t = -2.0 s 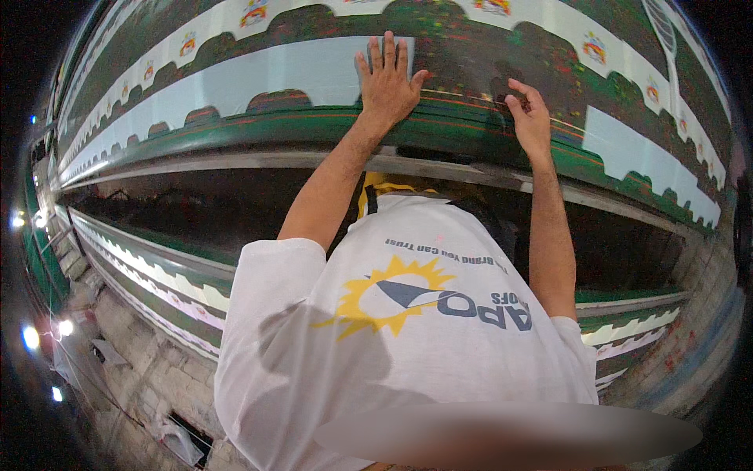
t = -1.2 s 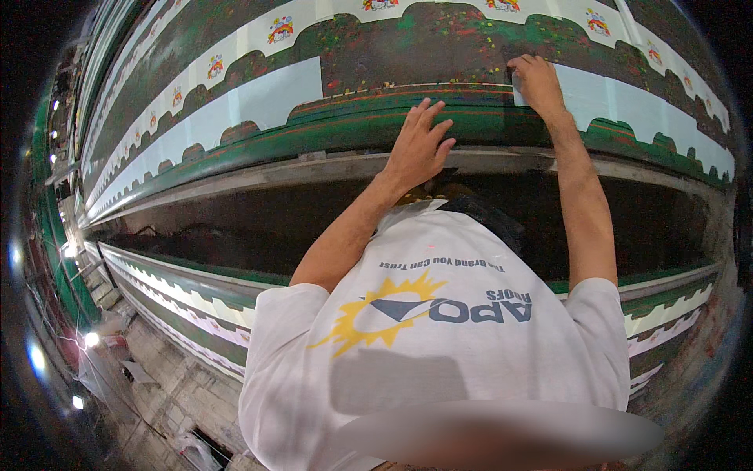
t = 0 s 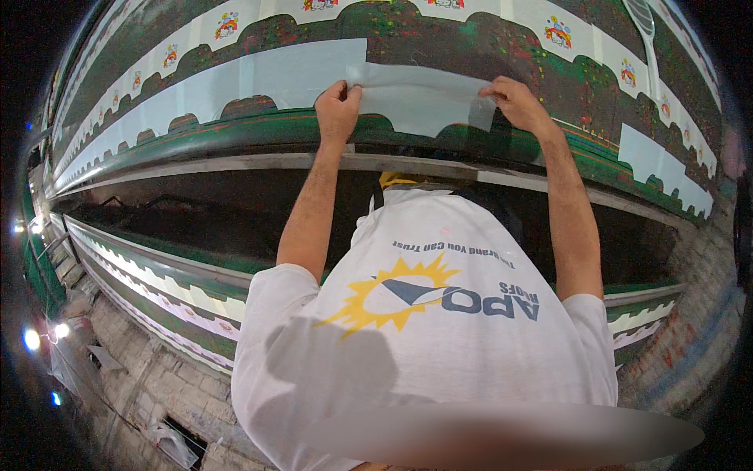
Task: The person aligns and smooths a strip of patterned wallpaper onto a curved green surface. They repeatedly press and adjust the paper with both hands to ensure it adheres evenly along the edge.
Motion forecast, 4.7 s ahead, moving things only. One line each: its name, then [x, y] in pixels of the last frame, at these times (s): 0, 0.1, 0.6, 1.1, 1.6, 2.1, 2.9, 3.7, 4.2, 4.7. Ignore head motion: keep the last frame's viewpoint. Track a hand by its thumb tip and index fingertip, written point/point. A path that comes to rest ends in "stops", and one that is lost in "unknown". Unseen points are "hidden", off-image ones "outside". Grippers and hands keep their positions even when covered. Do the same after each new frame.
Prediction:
light blue scalloped sheet: [418, 99] [419, 87] [410, 69] [419, 68] [438, 71] stops
light blue scalloped sheet: [644, 154] [644, 154] [644, 154] [644, 154] [644, 154] [643, 159] [627, 157] [536, 103] [529, 95] [528, 94]
left hand: [358, 86]/[352, 92] [354, 79]/[345, 86] [354, 65]/[344, 69] [374, 71]/[358, 44] [447, 75]/[426, 41] [563, 157]/[560, 123] [580, 144]/[572, 130] [468, 68]/[453, 68] [468, 62]/[452, 62] [487, 74]/[465, 47]
right hand: [496, 98]/[482, 92] [494, 90]/[484, 81] [488, 78]/[483, 63] [485, 76]/[482, 60] [555, 108]/[552, 95] [615, 135]/[617, 116] [585, 137]/[589, 129] [574, 111]/[569, 102] [570, 107]/[567, 95] [573, 109]/[569, 93]

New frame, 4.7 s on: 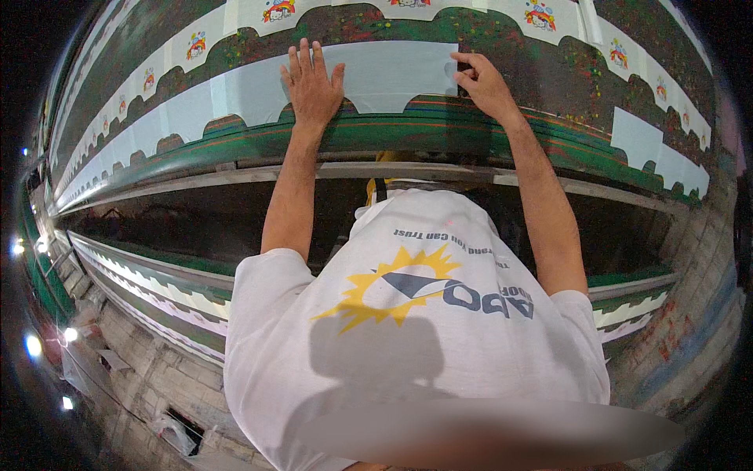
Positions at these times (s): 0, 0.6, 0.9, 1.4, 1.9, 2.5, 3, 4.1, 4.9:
light blue scalloped sheet: [637, 139] [644, 150] [644, 147] [626, 155] [559, 137] [506, 88] [504, 85] [470, 75] [470, 75]
light blue scalloped sheet: [672, 167] [672, 167] [672, 167] [672, 167] [672, 167] [672, 167] [672, 167] [667, 166] [653, 156]
left hand: [344, 66]/[315, 46] [535, 140]/[529, 100] [567, 185]/[569, 163] [577, 150]/[571, 130] [499, 108]/[499, 97] [423, 60]/[408, 59] [432, 58]/[415, 59] [575, 111]/[556, 79] [630, 158]/[633, 128]
right hand: [458, 75]/[453, 58] [605, 122]/[607, 100] [607, 112]/[607, 99] [576, 140]/[577, 134] [580, 131]/[572, 124] [556, 101]/[551, 84] [555, 101]/[554, 80] [645, 137]/[646, 123] [643, 137]/[642, 134]

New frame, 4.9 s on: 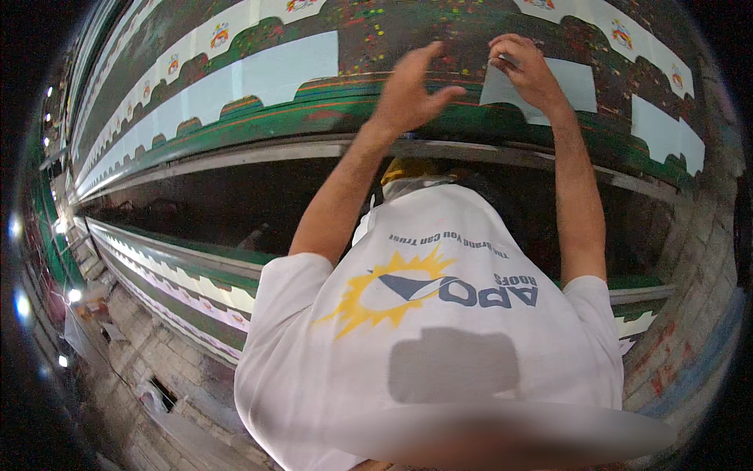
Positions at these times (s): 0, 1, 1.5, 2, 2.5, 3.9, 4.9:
light blue scalloped sheet: [544, 88] [372, 54] [372, 49] [436, 49] stops
light blue scalloped sheet: [657, 130] [657, 130] [657, 130] [657, 130] [661, 136] [622, 125] [513, 63]
left hand: [459, 89]/[440, 47] [333, 48]/[319, 40] [336, 48]/[320, 41] [364, 49]/[337, 28] [496, 68]/[472, 33] [584, 119]/[578, 99] [452, 41]/[431, 36]
right hand: [492, 58]/[494, 56] [475, 48]/[472, 34] [476, 46]/[471, 31] [501, 54]/[497, 38] [625, 99]/[626, 83] [571, 94]/[569, 88] [569, 74]/[570, 53]

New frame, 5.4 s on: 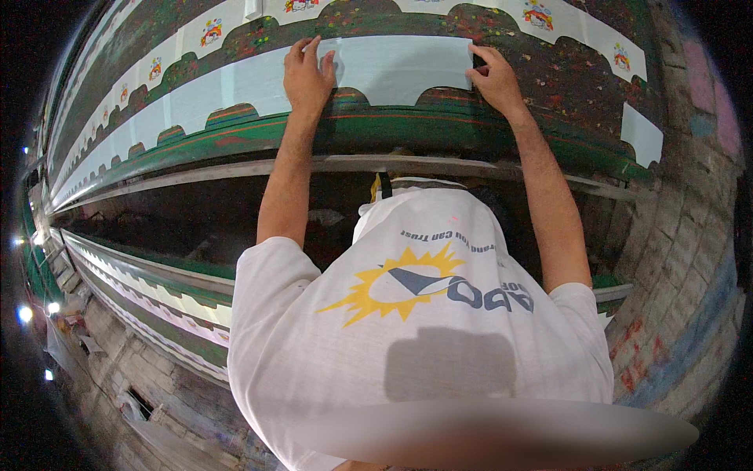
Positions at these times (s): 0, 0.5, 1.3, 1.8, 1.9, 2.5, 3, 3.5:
light blue scalloped sheet: [398, 67] [381, 66] stops
light blue scalloped sheet: [642, 135] [642, 135] [647, 142] [648, 141] [643, 143] [559, 107] [531, 87] [531, 86]
left hand: [336, 54]/[317, 38] [465, 81]/[449, 41] [576, 149]/[580, 125] [590, 145]/[594, 124] [590, 136]/[587, 111] [481, 66]/[465, 58] [447, 55]/[434, 49] [444, 53]/[427, 46]
right hand: [467, 70]/[470, 45] [565, 92]/[566, 77] [616, 102]/[616, 94] [607, 103]/[608, 100] [602, 109]/[601, 105] [576, 107]/[570, 107] [564, 96]/[560, 82] [562, 91]/[558, 78]

